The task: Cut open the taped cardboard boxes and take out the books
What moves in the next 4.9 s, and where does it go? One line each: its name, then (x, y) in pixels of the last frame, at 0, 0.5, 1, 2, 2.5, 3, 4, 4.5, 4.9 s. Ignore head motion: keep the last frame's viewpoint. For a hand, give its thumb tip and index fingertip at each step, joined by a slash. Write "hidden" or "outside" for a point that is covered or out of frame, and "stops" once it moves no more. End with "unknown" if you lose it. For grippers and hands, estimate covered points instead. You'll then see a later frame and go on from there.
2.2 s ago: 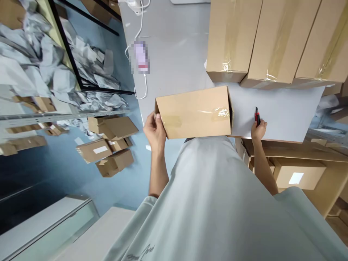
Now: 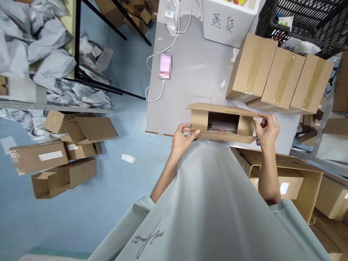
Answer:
long cardboard box: (223, 123) (223, 117) (222, 124) (220, 124) (221, 122) (218, 126) stops
red and white book: (222, 128) (222, 128) (222, 128) (236, 132) (242, 125) (230, 90) (304, 126) (327, 131) (314, 131)
white foam wrapping sheet: hidden hidden hidden hidden (247, 122) (208, 56) (213, 110) (227, 122) (223, 120)
left hand: (199, 130)/(191, 126) (197, 139)/(193, 133) (218, 129)/(223, 122) (226, 126)/(225, 129) (202, 120)/(205, 127) (193, 112)/(184, 111) (179, 122)/(188, 120) (215, 134)/(214, 136) unknown
right hand: (253, 117)/(256, 116) (254, 90)/(261, 98) (248, 125)/(250, 130) (233, 146)/(235, 137) (236, 143)/(242, 130) (245, 141)/(243, 142) (304, 144)/(307, 127) (332, 145)/(330, 131) (318, 143)/(318, 129)

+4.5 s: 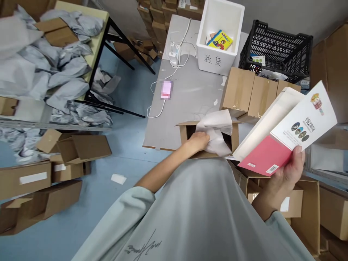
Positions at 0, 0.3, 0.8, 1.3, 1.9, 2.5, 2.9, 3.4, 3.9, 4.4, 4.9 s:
long cardboard box: (208, 139) (208, 139) (206, 137) (206, 116) (188, 113) stops
red and white book: (285, 132) (276, 133) (239, 143) (233, 136) (220, 120) (216, 110) (199, 118) (253, 116) (231, 116) (242, 123) (235, 102)
white foam wrapping sheet: (216, 132) (212, 130) (203, 125) (203, 125) hidden hidden hidden hidden hidden hidden hidden
right hand: (297, 145)/(296, 134) (288, 144)/(288, 133) (250, 141)/(245, 142) unknown

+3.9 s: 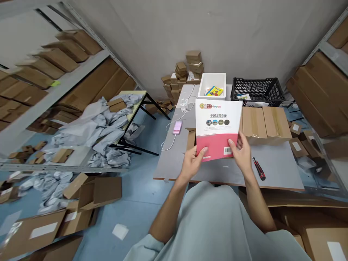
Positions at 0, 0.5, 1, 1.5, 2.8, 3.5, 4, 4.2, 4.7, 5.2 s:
red and white book: (217, 130) (222, 131) (218, 119) (224, 126) (215, 119) (223, 127) (219, 148) (219, 127) (218, 133) (217, 135)
left hand: (209, 147)/(212, 147) (210, 150)/(207, 135) (211, 142)/(213, 134) (206, 144)/(211, 139) (206, 139)/(207, 136) (206, 139)/(206, 132) (202, 137)/(200, 136) (204, 137)/(203, 132) (202, 128)/(200, 135) (198, 131)/(202, 129)
right hand: (227, 141)/(230, 133) (237, 144)/(229, 140) (211, 147)/(220, 128) (232, 138)/(229, 135) (222, 136)/(227, 125) (228, 141)/(226, 138) (229, 142)/(228, 133) (232, 136)/(233, 123) (230, 131)/(236, 141) (235, 136)/(230, 135)

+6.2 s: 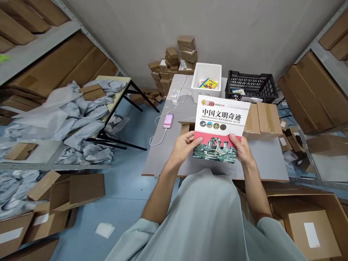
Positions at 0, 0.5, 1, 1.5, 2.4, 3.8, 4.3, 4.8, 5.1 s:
long cardboard box: (188, 130) (188, 130) (188, 130) (188, 130) (188, 130) (11, 242) outside (4, 242) (10, 252)
red and white book: (220, 129) (234, 140) (210, 127) (210, 127) (245, 93) stops
white foam wrapping sheet: (198, 139) (198, 139) (198, 139) (198, 139) (198, 139) outside outside outside hidden
left hand: (204, 139)/(205, 135) (215, 153)/(225, 150) (201, 125)/(200, 126) (205, 125)/(203, 119) (170, 119)/(169, 122) outside outside outside outside
right hand: (229, 134)/(222, 132) (240, 124)/(225, 121) (224, 135)/(223, 128) (225, 128)/(223, 122) (240, 137)/(240, 139) outside/(9, 228) outside outside outside

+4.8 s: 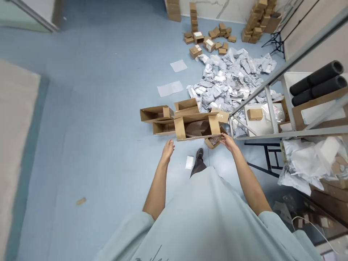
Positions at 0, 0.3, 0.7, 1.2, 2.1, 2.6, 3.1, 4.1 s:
long cardboard box: (197, 127) (188, 126) (188, 126) hidden hidden hidden hidden hidden
left hand: (174, 142)/(175, 139) (198, 146)/(199, 142) (252, 196)/(255, 192) outside outside outside outside outside
right hand: (221, 134)/(221, 134) (235, 154)/(233, 153) (278, 239)/(267, 225) outside outside outside outside outside

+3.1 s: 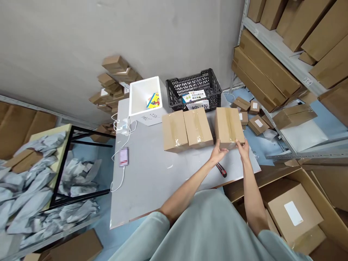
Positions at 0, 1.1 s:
taped cardboard box: (229, 127) (147, 195)
left hand: (230, 150)/(221, 139) (135, 184)/(141, 177)
right hand: (236, 138)/(239, 137) (126, 225)/(139, 219)

